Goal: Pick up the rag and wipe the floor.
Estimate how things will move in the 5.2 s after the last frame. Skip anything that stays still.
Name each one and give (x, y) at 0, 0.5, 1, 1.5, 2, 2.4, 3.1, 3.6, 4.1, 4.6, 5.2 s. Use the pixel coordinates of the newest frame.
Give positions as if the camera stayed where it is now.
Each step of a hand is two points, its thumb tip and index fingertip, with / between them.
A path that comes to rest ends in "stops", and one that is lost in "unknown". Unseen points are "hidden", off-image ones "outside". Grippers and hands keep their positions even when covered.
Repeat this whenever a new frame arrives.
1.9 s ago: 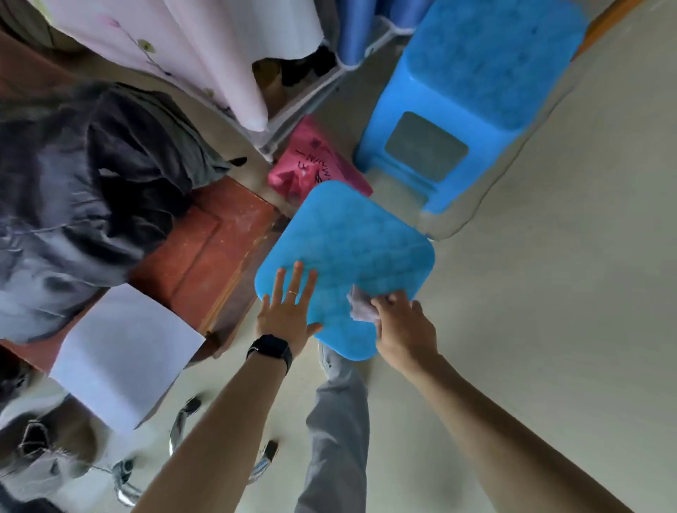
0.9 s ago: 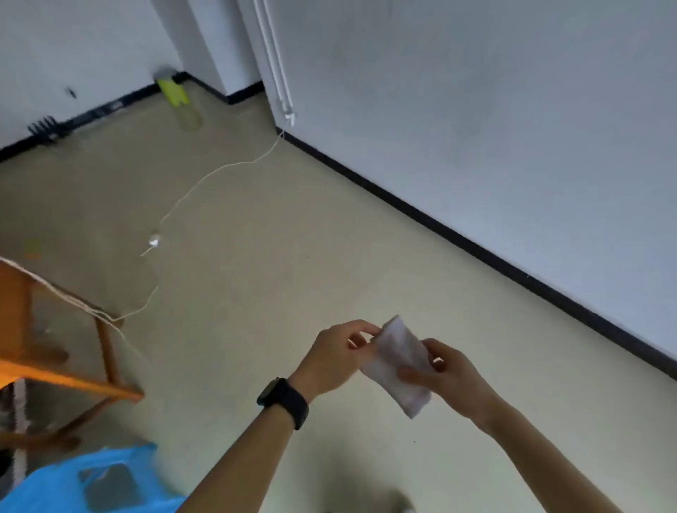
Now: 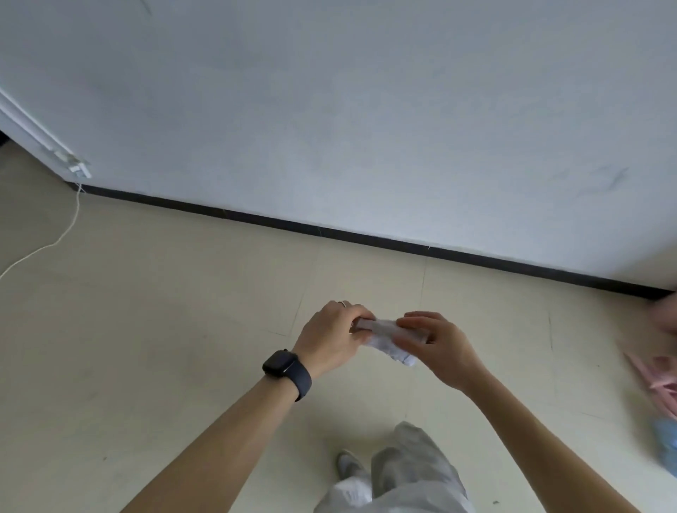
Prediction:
small pale lavender rag: (388, 337) (314, 256) (324, 239) (404, 294) (448, 349) (459, 338) (439, 302) (476, 290) (491, 278) (493, 271) (457, 269)
left hand: (370, 330)/(374, 318) (307, 246)/(306, 247) (315, 228)/(320, 228) (381, 260)/(390, 254) (413, 316)/(421, 310) (406, 314)/(416, 299) (405, 306)/(413, 280) stops
right hand: (395, 340)/(395, 325) (328, 255)/(328, 259) (331, 243)/(329, 239) (405, 302)/(404, 296) (451, 353)/(451, 349) (448, 347)/(459, 341) (436, 311)/(441, 301) (467, 294)/(478, 293) (484, 281)/(494, 281) (486, 276)/(495, 274) (455, 277)/(462, 270)

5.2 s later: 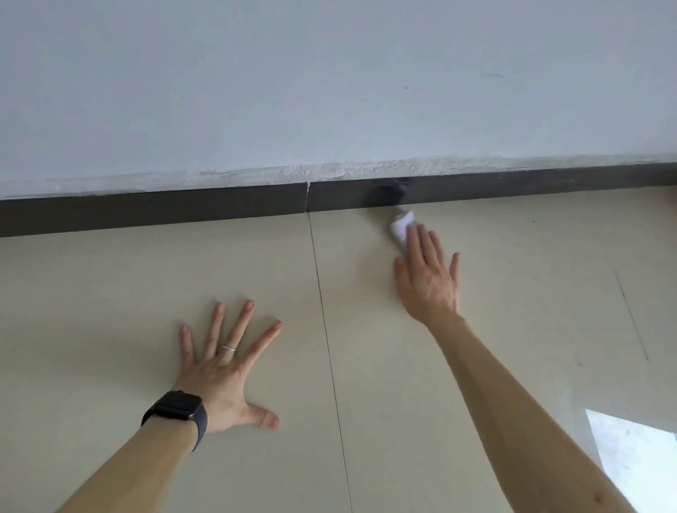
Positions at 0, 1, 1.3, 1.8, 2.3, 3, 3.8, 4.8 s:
small pale lavender rag: (405, 231) (298, 329) (324, 355) (357, 449) outside outside (302, 438) (279, 285)
left hand: (283, 423)/(274, 318) (145, 458)/(145, 395) (135, 467)/(136, 402) (133, 466)/(133, 401) (130, 471)/(135, 402) (131, 471)/(135, 405) outside/(10, 344) outside/(13, 342)
right hand: (406, 259)/(418, 229) (308, 361)/(313, 319) (305, 394)/(338, 356) (326, 479)/(366, 451) outside outside (268, 456)/(314, 444) (248, 299)/(290, 290)

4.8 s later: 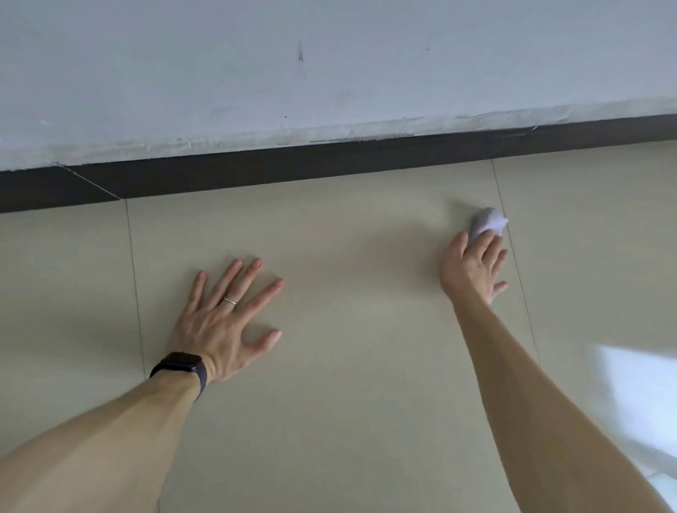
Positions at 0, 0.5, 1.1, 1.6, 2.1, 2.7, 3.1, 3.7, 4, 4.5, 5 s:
small pale lavender rag: (488, 225) (491, 170) (411, 202) (415, 300) (439, 417) outside (381, 492) (395, 422) (188, 440) (143, 402) (123, 319)
left hand: (273, 330)/(275, 278) (273, 331)/(277, 278) (274, 328)/(277, 277) (271, 325)/(276, 279) (260, 411)/(271, 361) (254, 431)/(264, 377) (254, 429)/(262, 378) (203, 406)/(225, 369) (74, 365)/(69, 315) stops
right hand: (463, 238)/(489, 231) (465, 180)/(497, 177) (393, 231)/(419, 208) (404, 332)/(424, 303) (411, 441)/(441, 420) outside outside/(393, 502) (359, 447)/(400, 427) (198, 482)/(203, 433) (167, 437)/(158, 387) (147, 351)/(141, 302)

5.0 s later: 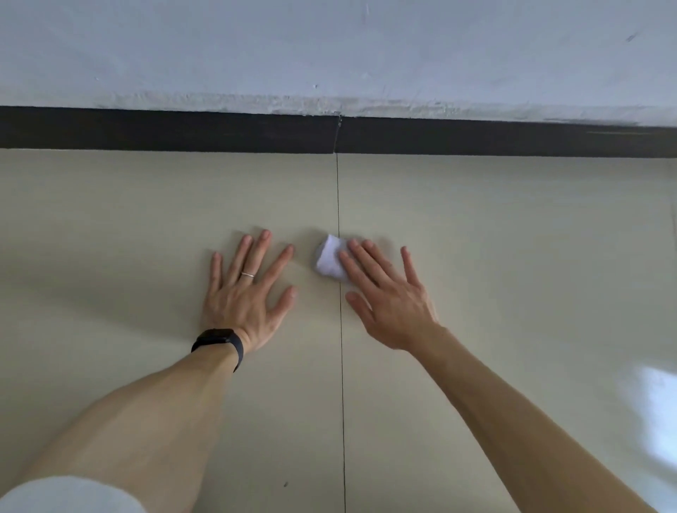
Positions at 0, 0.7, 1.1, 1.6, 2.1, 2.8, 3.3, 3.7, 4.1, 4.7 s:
small pale lavender rag: (334, 259) (494, 170) (356, 278) (369, 360) (317, 470) (365, 501) outside (449, 443) (391, 460) (297, 444)
left hand: (288, 288)/(285, 245) (288, 289)/(285, 244) (287, 289)/(285, 245) (289, 290)/(286, 247) (292, 288)/(287, 247) (308, 460)/(341, 411) (316, 464)/(330, 413) (298, 456)/(331, 412) (300, 453)/(330, 412) (227, 445)/(241, 397)
right hand: (352, 289)/(351, 247) (457, 180)/(499, 180) (377, 312)/(375, 270) (374, 402)/(386, 359) outside/(324, 464) outside/(375, 494) outside (426, 474)/(456, 443) (386, 495)/(405, 456) (300, 486)/(311, 433)

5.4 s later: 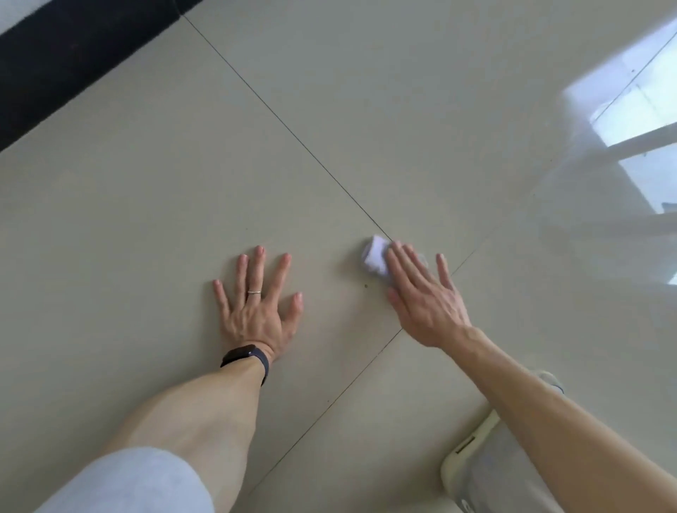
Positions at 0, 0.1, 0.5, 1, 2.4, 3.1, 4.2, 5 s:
small pale lavender rag: (382, 257) (423, 229) (421, 252) (393, 268) (210, 249) (152, 233) (83, 150) (170, 268)
left hand: (293, 296)/(280, 258) (293, 296)/(279, 257) (294, 297)/(280, 258) (295, 296)/(282, 258) (135, 302)/(111, 260) (130, 297)/(97, 257) stops
right hand: (394, 284)/(395, 248) (414, 255)/(432, 229) (417, 283)/(434, 254) (395, 298)/(409, 265) (219, 287)/(225, 241) (180, 247)/(158, 208) (112, 162)/(87, 127) (207, 281)/(177, 259)

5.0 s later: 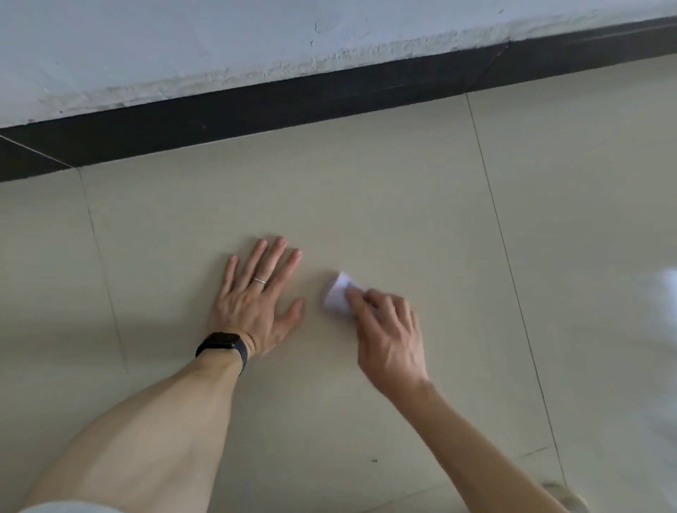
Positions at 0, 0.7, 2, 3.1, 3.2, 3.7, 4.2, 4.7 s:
small pale lavender rag: (343, 295) (341, 449) (306, 389) (273, 459) (283, 442) (200, 462) (186, 368) (252, 260)
left hand: (295, 299)/(290, 251) (297, 300)/(292, 254) (196, 357)/(185, 312) (195, 358)/(183, 312) (195, 359)/(182, 313) (195, 358)/(185, 312) (141, 344)/(123, 300) (141, 341)/(120, 296)
right hand: (367, 324)/(355, 292) (358, 475)/(351, 438) (322, 412)/(318, 381) (298, 472)/(285, 442) (311, 451)/(298, 423) (231, 466)/(210, 441) (219, 387)/(193, 355) (268, 289)/(261, 251)

